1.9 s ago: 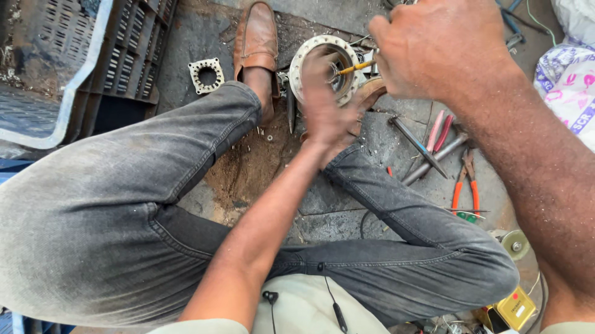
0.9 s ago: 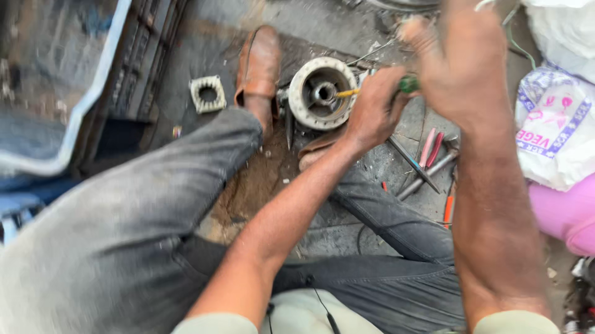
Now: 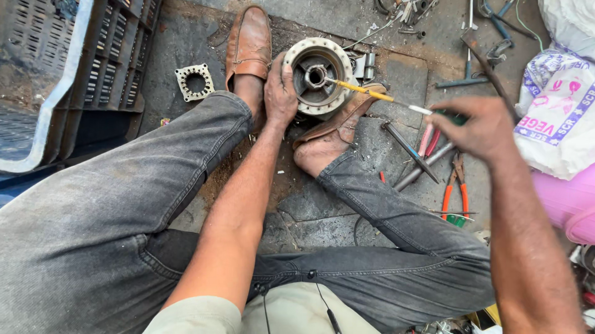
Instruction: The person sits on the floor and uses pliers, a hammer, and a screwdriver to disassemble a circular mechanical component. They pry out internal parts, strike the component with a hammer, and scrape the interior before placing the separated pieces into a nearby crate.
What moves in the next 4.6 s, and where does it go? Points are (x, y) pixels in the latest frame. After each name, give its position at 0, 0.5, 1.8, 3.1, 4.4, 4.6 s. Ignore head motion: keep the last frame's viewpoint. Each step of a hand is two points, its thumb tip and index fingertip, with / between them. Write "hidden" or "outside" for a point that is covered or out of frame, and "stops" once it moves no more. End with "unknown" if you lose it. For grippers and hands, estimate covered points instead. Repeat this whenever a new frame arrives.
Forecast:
long screwdriver with green handle and yellow sleeve: (390, 99) (369, 80) (374, 100) (370, 124) (392, 98) (385, 111)
left hand: (288, 61)/(287, 47) (295, 65)/(290, 52) (291, 67)/(286, 53) (295, 66)/(289, 52) stops
right hand: (425, 118)/(430, 104) (401, 84)/(407, 76) (411, 128)/(414, 121) (394, 170)/(389, 149) (438, 128)/(428, 111) (424, 148)/(414, 126)

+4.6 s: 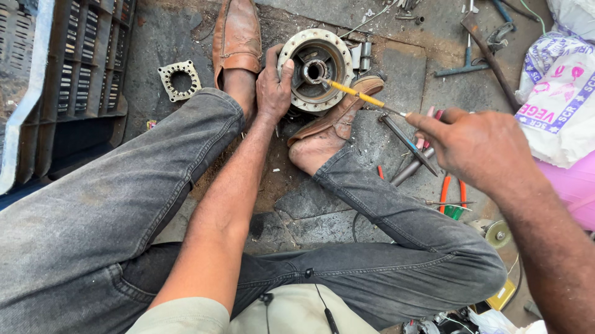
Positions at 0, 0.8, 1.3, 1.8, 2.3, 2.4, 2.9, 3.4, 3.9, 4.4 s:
long screwdriver with green handle and yellow sleeve: (383, 105) (349, 56) (376, 99) (364, 128) (353, 59) (350, 56) (369, 106) (361, 131) (374, 111) (366, 97)
left hand: (290, 59)/(283, 44) (296, 45)/(294, 32) (298, 45)/(294, 32) (296, 44)/(292, 32) (297, 43)/(293, 30) (297, 43)/(293, 29) (301, 42)/(297, 29) stops
right hand: (424, 143)/(413, 120) (360, 40)/(363, 29) (409, 121)/(404, 108) (389, 164)/(384, 149) (365, 56)/(370, 50) (356, 53)/(359, 46) (404, 130)/(398, 118) (381, 170)/(380, 156) (406, 152)/(401, 132) (402, 135)/(394, 115)

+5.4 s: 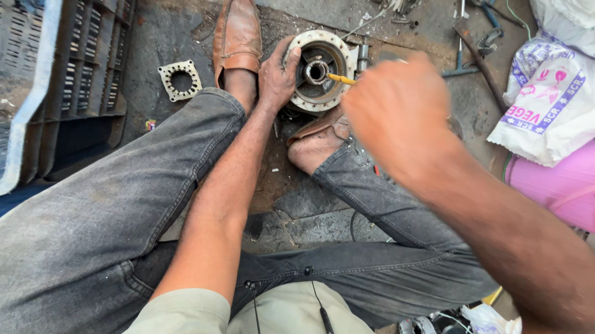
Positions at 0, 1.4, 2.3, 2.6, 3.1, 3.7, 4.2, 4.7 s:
long screwdriver with green handle and yellow sleeve: (348, 81) (346, 89) (358, 121) (371, 114) (371, 108) (400, 73) (383, 107) (363, 77)
left hand: (300, 44)/(295, 32) (310, 43)/(310, 29) (309, 53)/(304, 34) (308, 55)/(303, 35) (307, 54)/(301, 31) (308, 56)/(303, 33) (305, 51)/(300, 34) (309, 41)/(304, 32)
right hand: (378, 110)/(385, 119) (381, 129)/(384, 117) (373, 179)/(378, 151) (402, 173)/(401, 143) (413, 165)/(404, 128) (443, 97)/(435, 78) (413, 144)/(409, 126) (410, 102)/(405, 89)

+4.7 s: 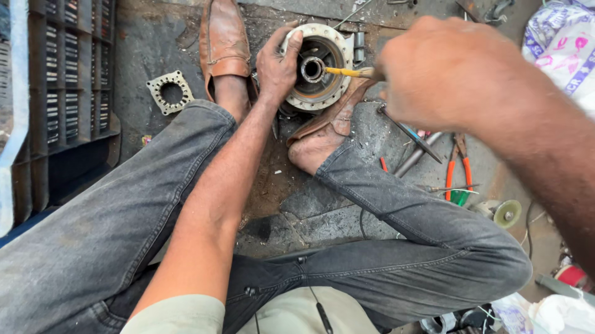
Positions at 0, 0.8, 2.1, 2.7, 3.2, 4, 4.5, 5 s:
long screwdriver with green handle and yellow sleeve: (358, 73) (383, 112) (386, 99) (387, 90) (392, 99) (402, 113) (351, 152) (345, 148)
round metal wheel hub: (314, 67) (314, 66) (311, 69) (311, 69) (311, 69) (311, 69) (314, 75) (324, 77)
left hand: (300, 35)/(295, 25) (292, 33)/(291, 26) (271, 21)/outside (68, 82)/outside (227, 135)/(227, 110) (278, 74)/(263, 58) (280, 83)/(271, 63) (283, 88)/(277, 66)
right hand: (410, 96)/(404, 81) (421, 150)/(425, 128) (381, 142)/(392, 126) (377, 127)/(390, 106) unknown

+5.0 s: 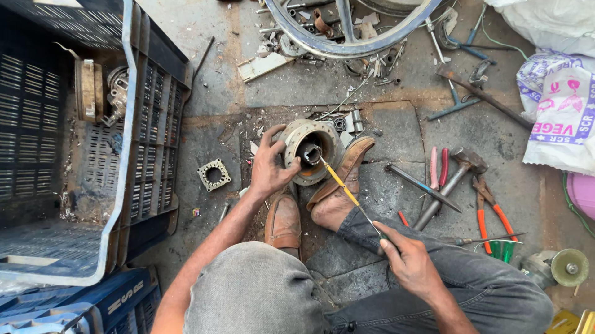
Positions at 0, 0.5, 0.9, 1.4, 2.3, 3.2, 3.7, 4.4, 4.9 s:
long screwdriver with green handle and yellow sleeve: (358, 205) (357, 201) (347, 206) (346, 206) (347, 213) (354, 223) (353, 215) (355, 203) (368, 187)
round metal wheel hub: (311, 152) (309, 150) (310, 153) (307, 154) (307, 156) (322, 150) (296, 171) (306, 167) (298, 173)
left hand: (296, 161)/(291, 145) (309, 131)/(292, 116) (300, 130)/(284, 126) (292, 133)/(276, 128) (302, 141)/(282, 135) (316, 144)/(299, 131) (276, 147)/(267, 148) (297, 143)/(281, 141) (290, 148)/(278, 145)
right hand: (384, 242)/(377, 221) (383, 237)/(375, 216) (365, 255)/(360, 229) (364, 254)/(361, 229) (370, 263)/(363, 239) (369, 257)/(366, 237) (362, 255)/(361, 234) (383, 252)/(370, 224) (397, 214)/(377, 192)

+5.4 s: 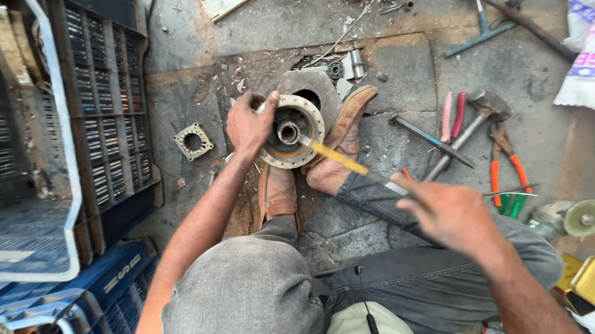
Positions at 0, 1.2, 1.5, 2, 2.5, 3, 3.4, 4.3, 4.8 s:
long screwdriver with green handle and yellow sleeve: (366, 172) (425, 111) stops
round metal wheel hub: (289, 132) (303, 109) (306, 113) stops
steel chisel with flared head: (432, 141) (424, 135) (421, 139) (444, 139) (491, 130) (263, 105) (278, 98) (284, 104) (327, 118)
left hand: (277, 96)/(263, 102) (283, 88)/(271, 74) (281, 130)/(276, 124) (345, 188)/(345, 178) (353, 184)/(356, 168) (272, 91)/(275, 107) (305, 94)/(285, 106) (317, 100)/(293, 113) (360, 119)/(334, 120)
right hand: (400, 201)/(398, 174) (444, 147)/(455, 142) (430, 155)/(442, 155) (440, 159)/(438, 154) (451, 153)/(459, 144) (423, 146)/(437, 136) (439, 140)/(452, 135) (441, 140)/(457, 137) (442, 136)/(453, 136)

